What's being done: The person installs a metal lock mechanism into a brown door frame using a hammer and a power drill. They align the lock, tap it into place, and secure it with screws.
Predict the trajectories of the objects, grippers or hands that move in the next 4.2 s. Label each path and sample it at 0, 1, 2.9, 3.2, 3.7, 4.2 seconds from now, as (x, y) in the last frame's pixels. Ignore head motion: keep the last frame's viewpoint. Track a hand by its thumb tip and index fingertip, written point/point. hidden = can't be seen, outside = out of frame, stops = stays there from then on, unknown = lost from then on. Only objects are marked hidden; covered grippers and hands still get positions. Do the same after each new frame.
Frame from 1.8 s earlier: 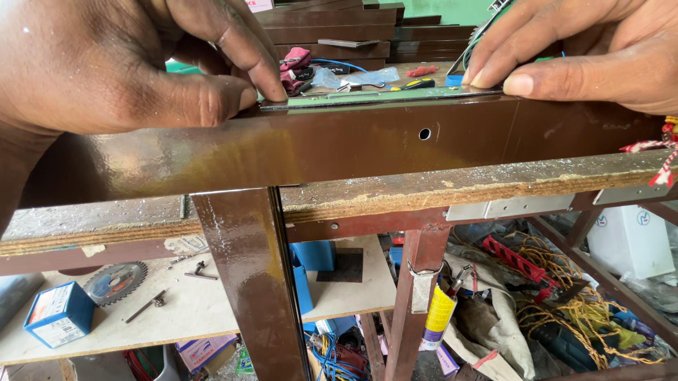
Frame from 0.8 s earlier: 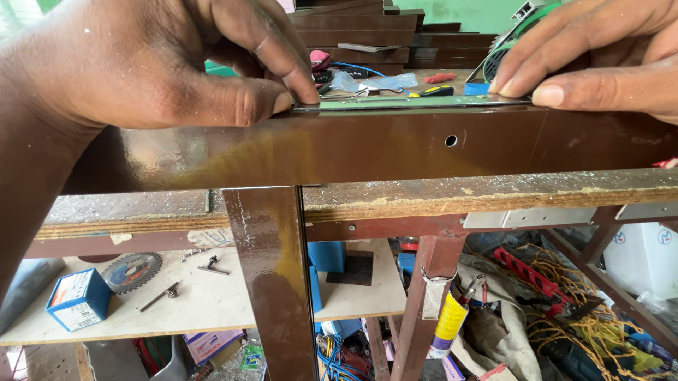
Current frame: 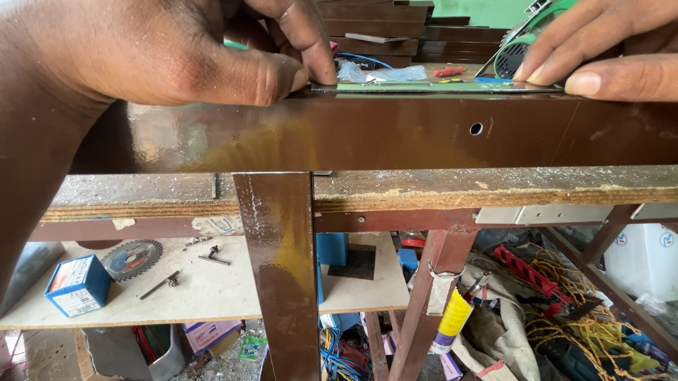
black mortise lock with metal faceplate: (434, 88) (448, 94) (445, 86) (407, 136) (413, 161) (413, 161)
green power drill with blue and red wires: (214, 57) (214, 57) (214, 57) (214, 57) (214, 57) (147, 25)
left hand: (284, 88)/(322, 76) (337, 113)/(379, 76) unknown
right hand: (583, 81)/(544, 86) (566, 84)/(532, 67) (439, 73)/(444, 84) (406, 125)/(404, 119) (592, 277)/(584, 291) outside

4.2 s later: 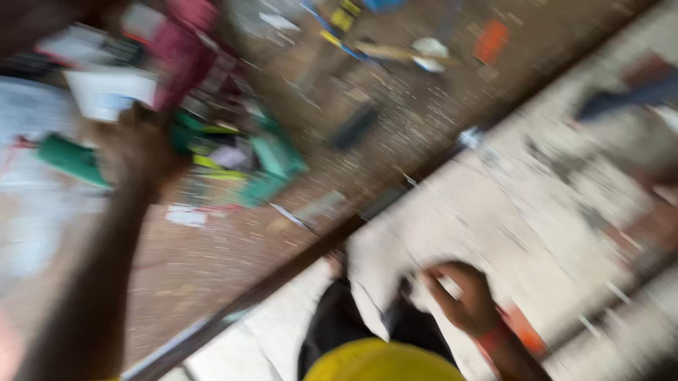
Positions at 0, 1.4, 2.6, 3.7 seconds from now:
green power drill with red cord: (273, 161) (273, 161) (441, 342) (438, 265)
green power drill with blue and red wires: (117, 157) (44, 214) (53, 224) (53, 224)
left hand: (200, 159)/(188, 112) (76, 194)/(44, 174) (445, 329)/(428, 271) outside
right hand: (430, 278)/(427, 271) (424, 279)/(424, 271) outside/(437, 299) (440, 266)/(420, 204)

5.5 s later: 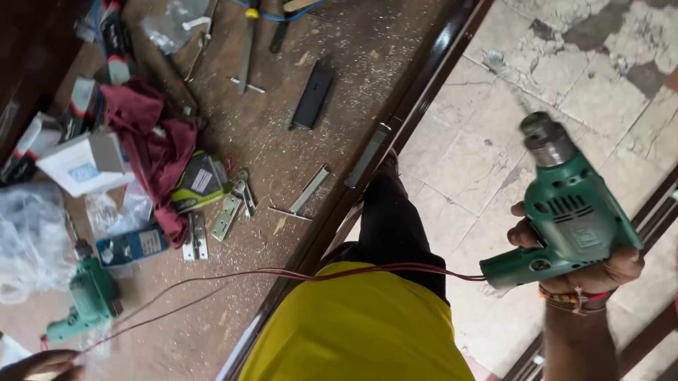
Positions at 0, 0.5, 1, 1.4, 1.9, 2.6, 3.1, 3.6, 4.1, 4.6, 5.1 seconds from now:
green power drill with red cord: (569, 217) (485, 242) (472, 233) (475, 232) (477, 225) (480, 217) (473, 231) (474, 234) (469, 237) (473, 227) (473, 229)
left hand: (76, 332)/(53, 322) (489, 264)/(481, 206) (481, 247)/(447, 208) (488, 250)/(444, 211) (488, 242)/(443, 207) (507, 232)/(462, 201) (493, 252)/(442, 216) (495, 255)/(447, 218) (484, 259)/(443, 224) (490, 247)/(450, 215) (494, 248)/(448, 219)
right hand: (610, 256)/(560, 181) (486, 274)/(478, 223) (472, 266)/(464, 217) (471, 264)/(465, 215) (471, 254)/(466, 209) (470, 245)/(465, 200) (461, 261)/(458, 214) (457, 263)/(461, 218) (447, 268)/(455, 222) (457, 256)/(460, 212) (456, 261)/(459, 215)

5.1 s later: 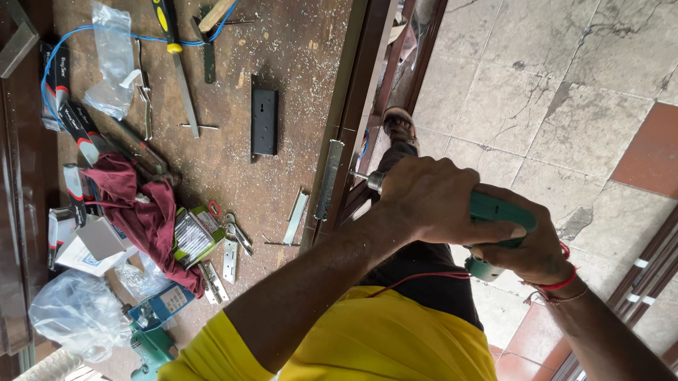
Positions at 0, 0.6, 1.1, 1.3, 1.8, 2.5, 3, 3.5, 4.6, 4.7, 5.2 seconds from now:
green power drill with red cord: (490, 211) (490, 208) (499, 216) (500, 208) (495, 206) (489, 210) (509, 209) (507, 207) (497, 212) stops
left hand: (514, 241)/(458, 203) (510, 236)/(459, 197) (515, 246)/(461, 209) (523, 241)/(465, 201) (513, 235)/(458, 197) (507, 240)/(453, 201) (532, 241)/(471, 207) (529, 233)/(471, 193) (523, 239)/(459, 207) (523, 243)/(459, 209) (528, 240)/(465, 210)
right hand: (479, 251)/(472, 193) (476, 244)/(471, 190) (480, 252)/(483, 195) (491, 246)/(487, 190) (481, 241)/(479, 186) (473, 246)/(475, 193) (494, 249)/(495, 193) (497, 239)/(493, 187) (484, 249)/(484, 196) (484, 251)/(484, 198) (489, 251)/(490, 198)

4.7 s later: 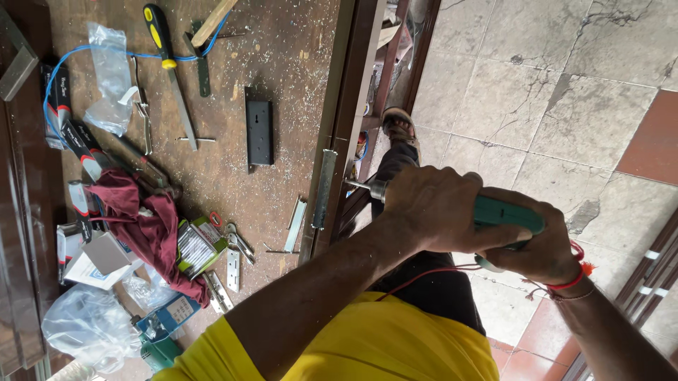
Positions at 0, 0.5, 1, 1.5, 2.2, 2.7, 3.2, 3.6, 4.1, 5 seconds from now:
green power drill with red cord: (497, 213) (502, 213) (506, 216) (499, 213) (502, 217) (506, 208) (551, 196) (54, 321) (268, 263) (225, 303)
left hand: (522, 242)/(458, 209) (527, 239)/(464, 210) (526, 248)/(465, 214) (519, 241)/(460, 212) (524, 244)/(463, 217) (528, 232)/(462, 216) (534, 303)/(478, 211) (91, 356)/outside (275, 272)/(247, 258) (235, 247)/(215, 239)
right hand: (485, 251)/(483, 197) (490, 250)/(489, 197) (487, 254)/(492, 201) (482, 247)/(486, 197) (487, 252)/(488, 199) (491, 245)/(492, 193) (552, 271)/(562, 187) (298, 304)/(256, 267) outside outside

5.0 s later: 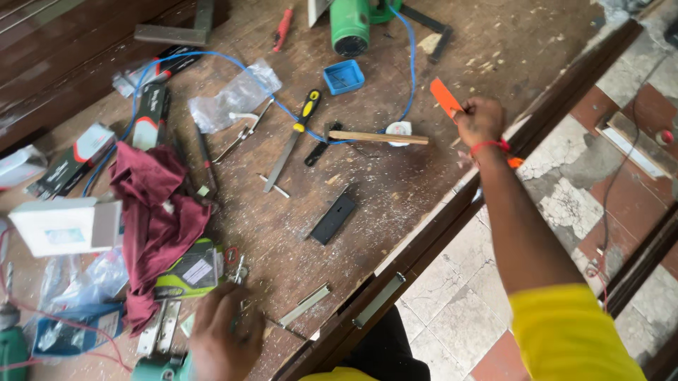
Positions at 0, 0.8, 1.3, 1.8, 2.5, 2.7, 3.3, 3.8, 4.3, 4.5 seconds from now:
green power drill with red cord: (191, 355) (214, 344) stops
flat orange plate: (447, 98) (325, 240) (313, 268) (371, 307) (372, 297) (369, 297) (370, 296) (372, 302) (369, 306) (378, 311)
wooden-handled hammer: (375, 138) (375, 138) (371, 139) (422, 201) (523, 321) (525, 336) outside outside outside outside
left hand: (256, 305)/(247, 288) (294, 268)/(304, 248) (323, 280)/(321, 271) (372, 305)/(367, 301) (371, 288)/(363, 293) (368, 289)/(360, 292) (372, 290)/(369, 284) (374, 300)/(372, 298) (371, 302)/(376, 292) (381, 303)/(381, 295)
right hand: (452, 105)/(459, 103) (346, 216)/(338, 211) (372, 142)/(383, 126) (425, 179)/(433, 190) (486, 345)/(486, 321) (488, 366)/(495, 336) outside outside outside outside

